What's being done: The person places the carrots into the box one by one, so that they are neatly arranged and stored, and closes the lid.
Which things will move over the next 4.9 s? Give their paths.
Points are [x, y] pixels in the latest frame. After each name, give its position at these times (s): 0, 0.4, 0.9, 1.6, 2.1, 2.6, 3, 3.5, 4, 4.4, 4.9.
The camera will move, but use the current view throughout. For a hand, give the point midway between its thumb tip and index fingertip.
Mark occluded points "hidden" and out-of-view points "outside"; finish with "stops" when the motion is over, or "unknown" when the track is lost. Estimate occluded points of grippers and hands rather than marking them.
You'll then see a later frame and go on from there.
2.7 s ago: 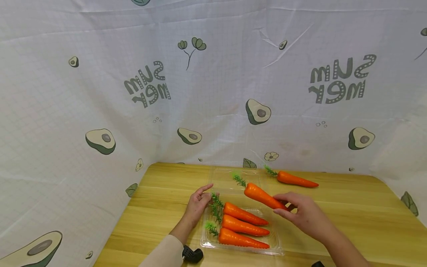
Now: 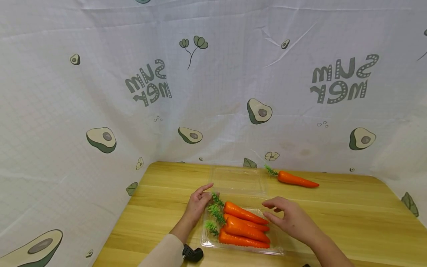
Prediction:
orange carrot with green top: [294, 179] [294, 179] [294, 179] [293, 179] [293, 178] [292, 181] [290, 181] [288, 180] [285, 177] [281, 176] [275, 178]
right hand: [271, 213] [284, 199] [297, 190] [312, 186] [314, 187] [316, 192] [314, 192] [312, 191] [310, 191] [306, 190] [299, 191]

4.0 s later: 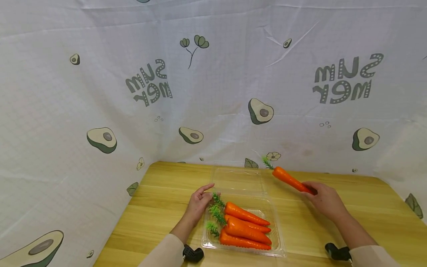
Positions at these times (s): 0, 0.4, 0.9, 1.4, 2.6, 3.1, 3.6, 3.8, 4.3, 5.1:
orange carrot with green top: [287, 178] [282, 177] [276, 178] [268, 183] [249, 203] [241, 213] stops
right hand: [312, 192] [307, 191] [301, 192] [294, 196] [274, 214] [266, 223] [273, 207] [280, 196] stops

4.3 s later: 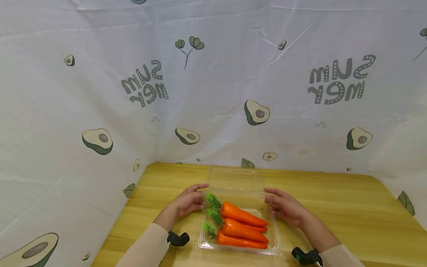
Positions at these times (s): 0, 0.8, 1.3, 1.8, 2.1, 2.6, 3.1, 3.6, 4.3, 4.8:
clear plastic clamshell box: [238, 214] [238, 208] [238, 203] [238, 202] [238, 203] [239, 205] [240, 217] [240, 218] [240, 220] [242, 224]
left hand: [215, 191] [214, 191] [214, 192] [214, 193] [214, 193] [214, 194] [214, 195] [213, 193] [214, 194] [211, 200]
right hand: [274, 194] [274, 194] [275, 194] [275, 195] [275, 196] [275, 197] [276, 198] [276, 198] [283, 201] [290, 216]

